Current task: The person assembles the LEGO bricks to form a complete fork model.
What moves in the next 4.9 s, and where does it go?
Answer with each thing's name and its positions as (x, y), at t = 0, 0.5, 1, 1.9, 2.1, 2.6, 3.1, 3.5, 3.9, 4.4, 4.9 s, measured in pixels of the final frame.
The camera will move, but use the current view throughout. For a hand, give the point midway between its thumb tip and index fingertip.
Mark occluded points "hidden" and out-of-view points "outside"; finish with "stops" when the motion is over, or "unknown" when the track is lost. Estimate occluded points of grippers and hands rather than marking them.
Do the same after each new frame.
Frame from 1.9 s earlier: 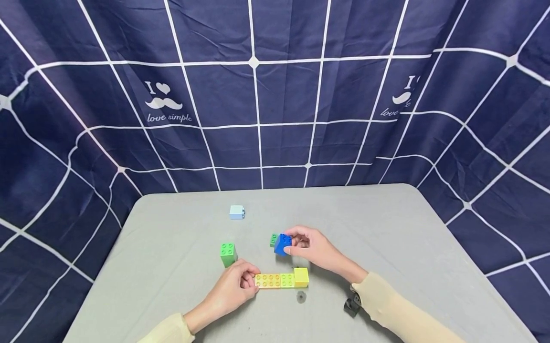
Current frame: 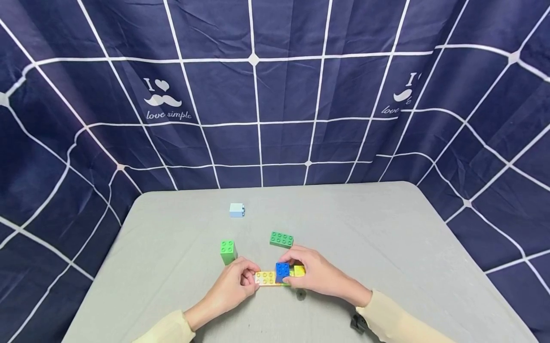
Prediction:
left hand: (265, 283) (265, 283) (267, 284) (264, 284) (264, 283) (260, 284) (245, 288) (227, 276) (215, 251) (223, 227) (231, 214)

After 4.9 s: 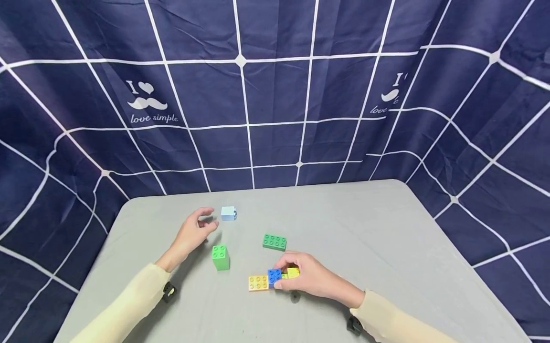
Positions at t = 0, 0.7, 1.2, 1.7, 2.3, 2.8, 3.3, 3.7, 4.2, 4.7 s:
light blue square brick: (229, 213) (228, 213) (228, 214) (224, 214) (219, 215) (217, 213) (216, 217) (218, 221) (218, 225) (230, 236)
left hand: (222, 217) (231, 214) (233, 217) (229, 218) (223, 219) (222, 217) (221, 219) (222, 224) (222, 229) (234, 238)

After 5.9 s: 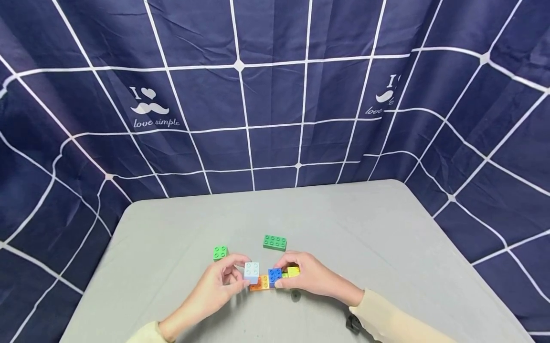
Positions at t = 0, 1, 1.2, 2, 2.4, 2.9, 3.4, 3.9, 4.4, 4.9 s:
left hand: (258, 276) (264, 282) stops
right hand: (283, 282) (282, 282) (282, 282) (282, 282) (282, 282) (282, 282) (286, 272) (296, 252) (289, 248) (291, 250)

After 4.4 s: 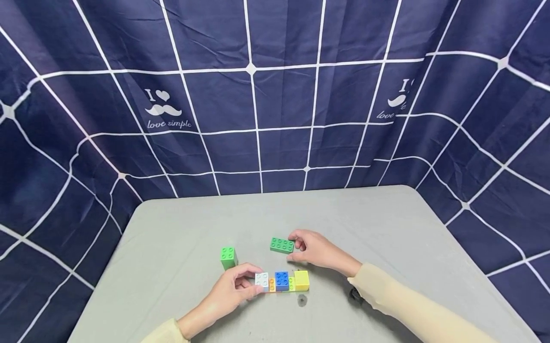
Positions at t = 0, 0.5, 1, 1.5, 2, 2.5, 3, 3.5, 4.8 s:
dark blue square brick: (282, 280) (282, 280) (282, 280) (282, 280) (282, 280) (282, 280) (282, 280) (283, 282) (284, 261)
light blue square brick: (261, 281) (262, 281) (262, 281) (262, 282) (262, 282) (262, 282) (262, 282) (263, 283) (264, 262)
orange, lime and yellow brick strip: (273, 284) (273, 284) (273, 284) (273, 284) (273, 284) (273, 284) (274, 285) (275, 285) (277, 266)
dark green flat brick: (282, 246) (284, 247) (284, 259) (284, 264) (283, 265) (283, 264) (286, 270) stops
left hand: (271, 284) (272, 284) (271, 285) (271, 285) (271, 286) (268, 289) (269, 289) (269, 290) (274, 268)
right hand: (296, 251) (299, 253) (300, 263) (300, 268) (298, 269) (302, 263) (313, 271) (309, 291) (310, 270)

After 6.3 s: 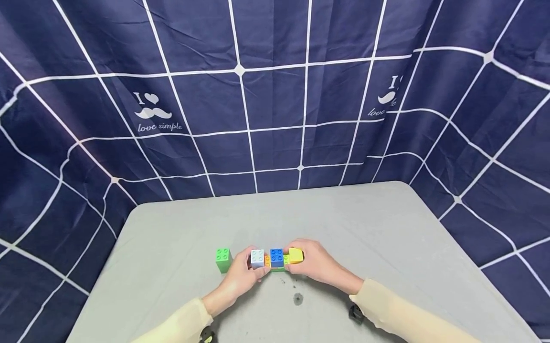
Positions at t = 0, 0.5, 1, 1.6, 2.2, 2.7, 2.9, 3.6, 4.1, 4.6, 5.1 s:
tall bright green brick: (223, 260) (223, 260) (223, 260) (223, 260) (223, 260) (223, 260) (223, 260) (223, 260) (224, 260) (226, 260) (234, 271)
left hand: (276, 265) (276, 265) (275, 265) (274, 265) (263, 275) (249, 288) (239, 289) (223, 266) (229, 264) (231, 266) (238, 277)

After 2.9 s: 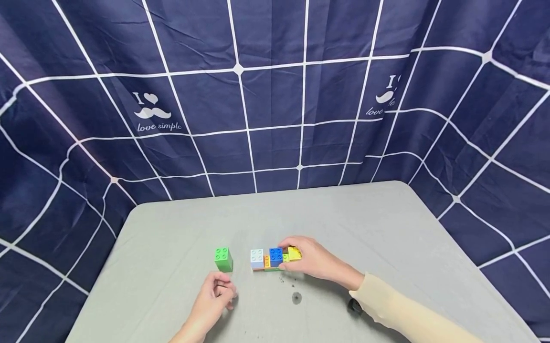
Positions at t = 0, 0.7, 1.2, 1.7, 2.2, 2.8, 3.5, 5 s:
tall bright green brick: (223, 260) (223, 260) (223, 259) (225, 260) (233, 270) (255, 283) (277, 291) (280, 290)
left hand: (238, 288) (222, 265) (228, 263) (230, 265) (237, 276) (260, 291) (282, 298) (259, 275)
right hand: (286, 260) (297, 259) (298, 260) (301, 260) (302, 262) (301, 262) (301, 262) (296, 263)

